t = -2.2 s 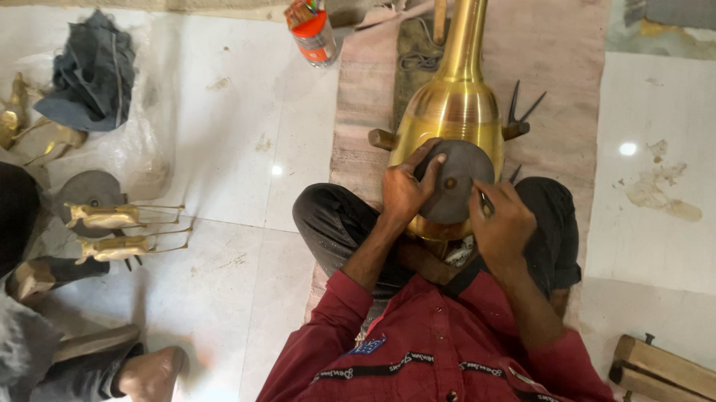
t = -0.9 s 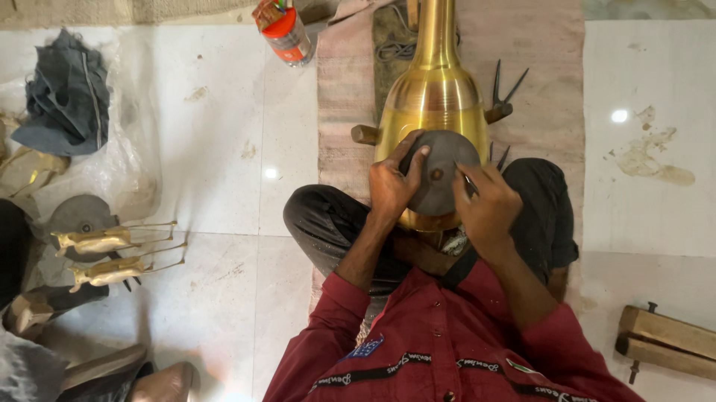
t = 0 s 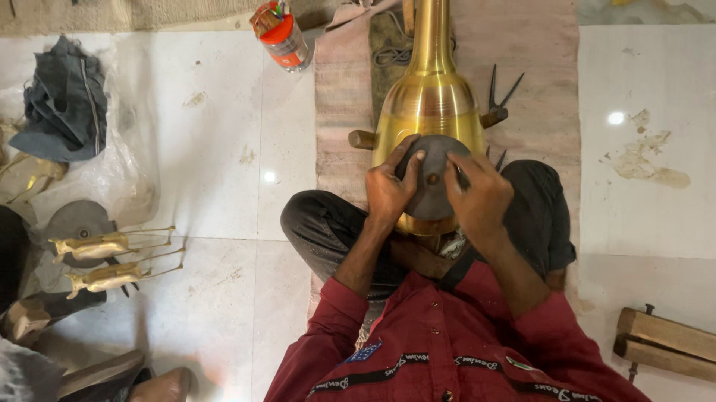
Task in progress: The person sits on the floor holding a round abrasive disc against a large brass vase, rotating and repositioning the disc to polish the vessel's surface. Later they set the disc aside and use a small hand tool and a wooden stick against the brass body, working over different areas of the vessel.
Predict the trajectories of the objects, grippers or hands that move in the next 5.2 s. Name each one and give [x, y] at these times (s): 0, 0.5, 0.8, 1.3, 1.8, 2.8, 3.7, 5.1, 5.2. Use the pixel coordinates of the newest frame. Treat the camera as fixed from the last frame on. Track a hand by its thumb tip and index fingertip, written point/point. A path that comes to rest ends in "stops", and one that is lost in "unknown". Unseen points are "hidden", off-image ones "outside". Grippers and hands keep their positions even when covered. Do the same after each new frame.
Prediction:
small metal chisel: [461, 176] [467, 206] [458, 181] [470, 210] [461, 186] [470, 210] [458, 183] [470, 211] [458, 182]

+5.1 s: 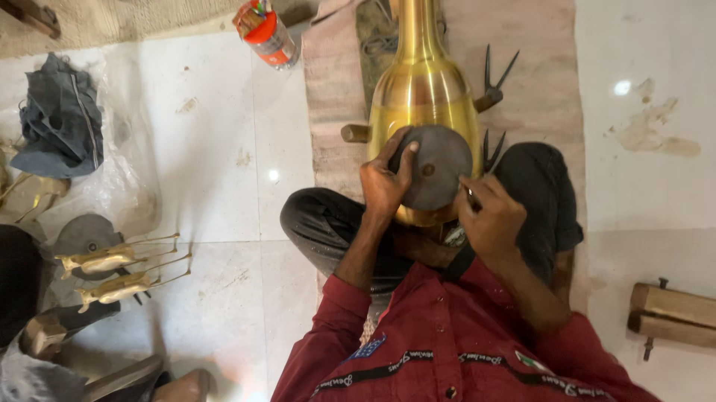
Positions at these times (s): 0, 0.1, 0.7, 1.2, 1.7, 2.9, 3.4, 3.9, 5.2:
small metal chisel: [471, 198] [457, 169] [474, 197] [462, 175] [456, 165] [466, 184] [470, 196] [453, 159] [472, 196]

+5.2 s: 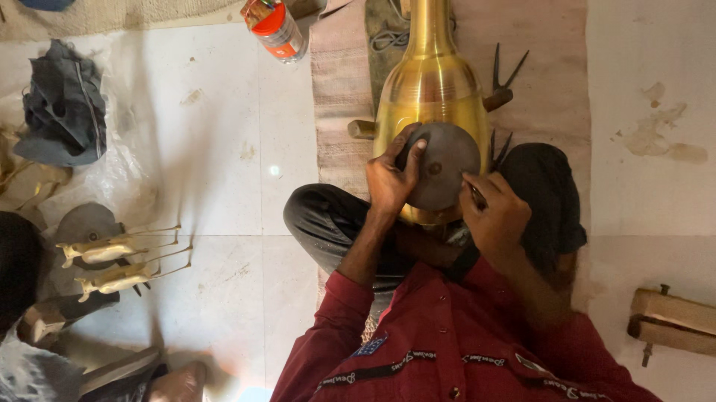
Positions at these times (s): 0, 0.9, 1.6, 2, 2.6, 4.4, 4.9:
round grey abrasive disc: [435, 169] [433, 166] [414, 166] [412, 180] [474, 162] [549, 79] [549, 79]
small metal chisel: [477, 195] [467, 179] [486, 179] [478, 176] [527, 174] [481, 219] [457, 212]
left hand: [421, 142]/[414, 124] [419, 142]/[411, 125] [394, 144]/[384, 127] [390, 158]/[381, 142] [453, 129]/[445, 103] [504, 236]/[499, 183] [406, 188]/[444, 157]
right hand: [460, 172]/[463, 161] [454, 165]/[459, 156] [494, 171]/[480, 164] [493, 168]/[472, 165] [522, 172]/[528, 183] [479, 205]/[467, 197] [456, 211]/[454, 186]

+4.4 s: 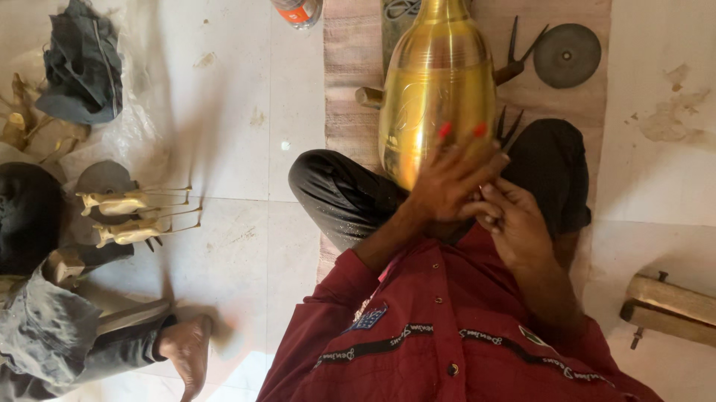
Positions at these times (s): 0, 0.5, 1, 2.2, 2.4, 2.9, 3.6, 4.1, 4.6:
small metal chisel: [483, 195] [459, 186] hidden [412, 84] [407, 80] [381, 111] [373, 151] [368, 139] [345, 104]
flat wooden stick: hidden hidden hidden hidden hidden hidden hidden [529, 121] [516, 108]
left hand: [503, 211]/[504, 159] [410, 159]/[450, 131] [501, 262]/[520, 205] [424, 109]/[422, 88] [418, 96]/[421, 79] [397, 122]/[397, 110] [384, 160]/[379, 143] [380, 147]/[373, 129] [346, 92]/[342, 85]
right hand: [482, 181]/[471, 173] [459, 185]/[459, 160] [471, 204]/[466, 181] [556, 276]/[566, 287] [549, 284]/[558, 295] [571, 243]/[586, 248] [464, 168]/[476, 157] [521, 124]/[519, 127] [490, 122]/[487, 121]

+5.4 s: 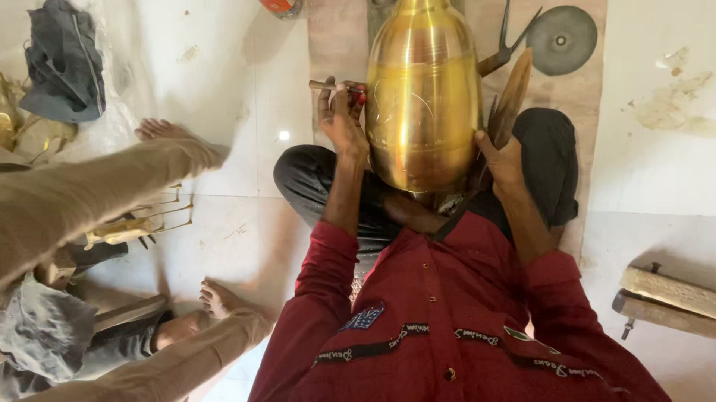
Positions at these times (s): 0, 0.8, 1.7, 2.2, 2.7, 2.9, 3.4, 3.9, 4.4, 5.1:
small metal chisel: [332, 87] [389, 68] [395, 62] [398, 61] [400, 57] [400, 55] [402, 55] [403, 56] [406, 55] [409, 55]
flat wooden stick: [507, 106] [495, 41] [454, 17] [411, 25] [409, 24] [400, 19] [409, 18] [412, 20] [428, 27] [438, 24]
left hand: [340, 79]/[329, 66] [406, 77]/[391, 58] [411, 70]/[391, 51] [413, 70]/[388, 45] [413, 65]/[389, 40] [413, 63]/[388, 38] [417, 64]/[394, 38] [417, 67]/[396, 43] [418, 66]/[391, 38] [421, 65]/[394, 32]
right hand: [479, 127]/[490, 120] [543, 70]/[530, 36] [527, 24]/[488, 10] [479, 17]/[434, 10] [472, 33]/[442, 15] [478, 29]/[444, 13] [482, 24]/[445, 9] [496, 24]/[449, 14] [504, 33]/[450, 12] [505, 41]/[459, 18]

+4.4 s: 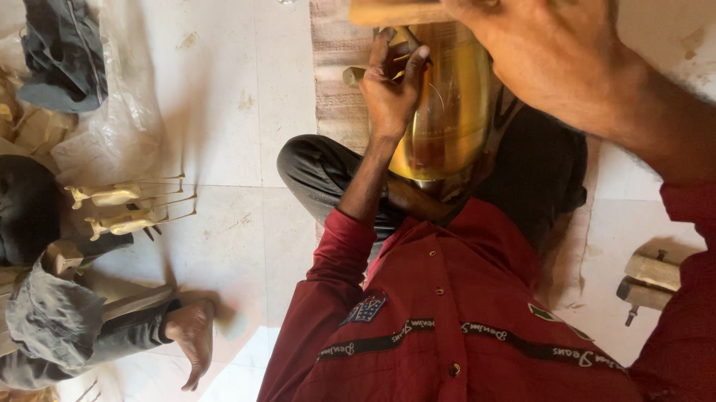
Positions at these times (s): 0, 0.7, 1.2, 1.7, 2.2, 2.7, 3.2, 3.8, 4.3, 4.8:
small metal chisel: [412, 40] [415, 40] [417, 35] [418, 38] [423, 33] [425, 31] [424, 31] [426, 35] [435, 41] [440, 42]
flat wooden stick: [436, 10] [447, 7] [451, 9] [456, 10] [473, 10] [494, 12] [517, 15] [493, 18] [496, 23] [506, 30]
left hand: [424, 51]/[396, 23] [427, 50]/[399, 17] [429, 55]/[407, 17] [429, 55]/[403, 17] [432, 50]/[413, 6] [434, 55]/[417, 13] [433, 57]/[416, 15] [433, 59]/[417, 17] [435, 62]/[426, 19] [441, 64]/[438, 22]
right hand: [516, 16]/outside [516, 25]/[469, 0] [527, 18]/[517, 15] [532, 22]/[494, 8] [529, 27]/[517, 12] [541, 24]/[538, 18] [532, 29]/[511, 11] [534, 36]/[514, 13] [540, 51]/[519, 22] [540, 56]/[529, 18]

